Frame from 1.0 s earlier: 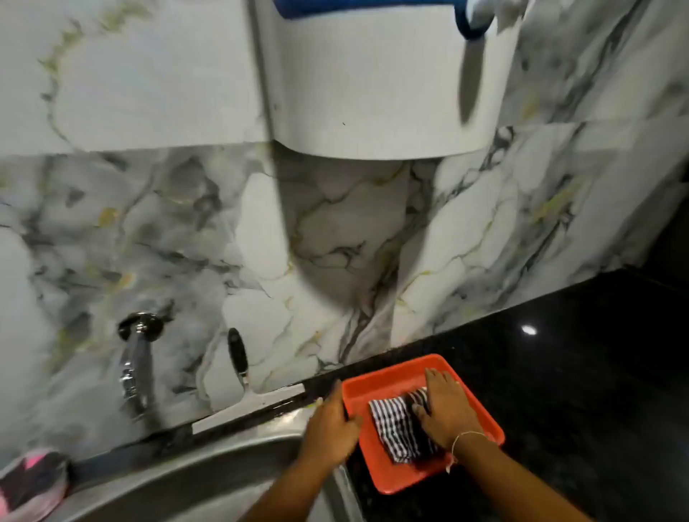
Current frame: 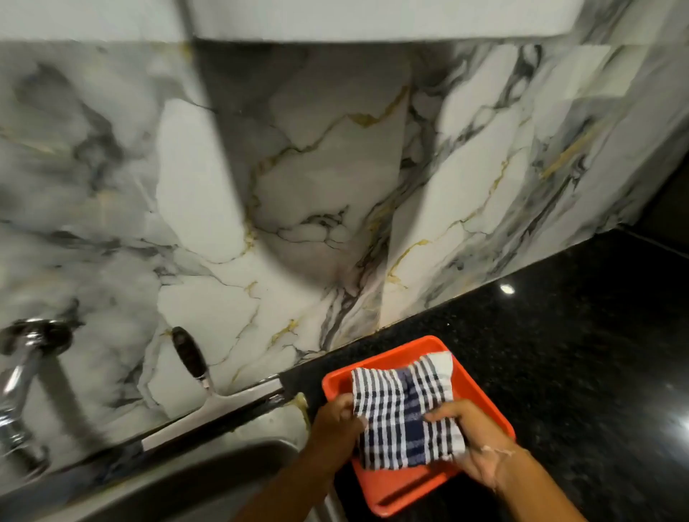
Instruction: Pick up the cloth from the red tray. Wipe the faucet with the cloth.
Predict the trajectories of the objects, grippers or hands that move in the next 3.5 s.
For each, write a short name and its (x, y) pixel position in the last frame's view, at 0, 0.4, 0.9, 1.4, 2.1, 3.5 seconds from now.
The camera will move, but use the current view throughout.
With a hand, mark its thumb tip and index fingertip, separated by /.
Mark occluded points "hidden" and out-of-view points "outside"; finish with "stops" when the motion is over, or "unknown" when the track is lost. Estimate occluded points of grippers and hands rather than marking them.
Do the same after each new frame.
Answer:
blue and white checkered cloth: (405, 414) (195, 425) outside (30, 383) (23, 352) outside
left hand: (363, 423)/(373, 405) (83, 415)/(99, 366) outside outside outside outside
right hand: (421, 426)/(401, 406) (207, 404)/(202, 404) outside (34, 361)/(5, 376) outside/(10, 377) outside

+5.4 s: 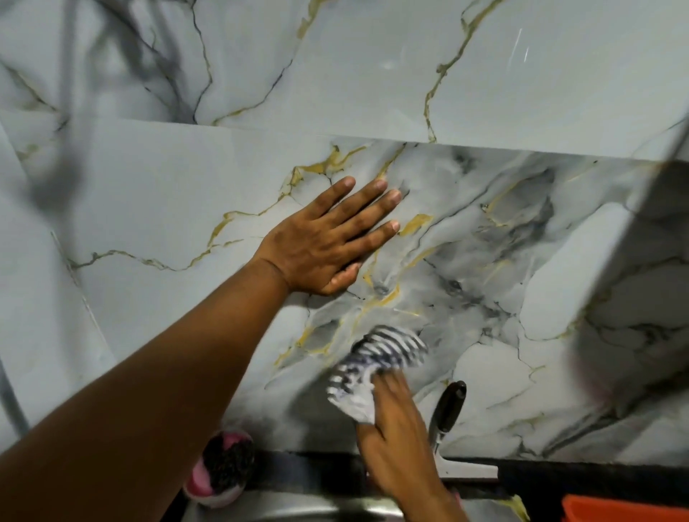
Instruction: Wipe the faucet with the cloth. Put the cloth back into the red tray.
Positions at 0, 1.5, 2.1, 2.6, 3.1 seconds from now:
blue and white checkered cloth: (370, 368) (352, 409) (372, 505) outside outside
left hand: (363, 251)/(399, 206) (363, 249)/(398, 205) (361, 252)/(396, 207) (481, 440)/(456, 478) outside
right hand: (357, 423)/(346, 373) (375, 379)/(341, 396) (381, 488)/(369, 495) outside outside

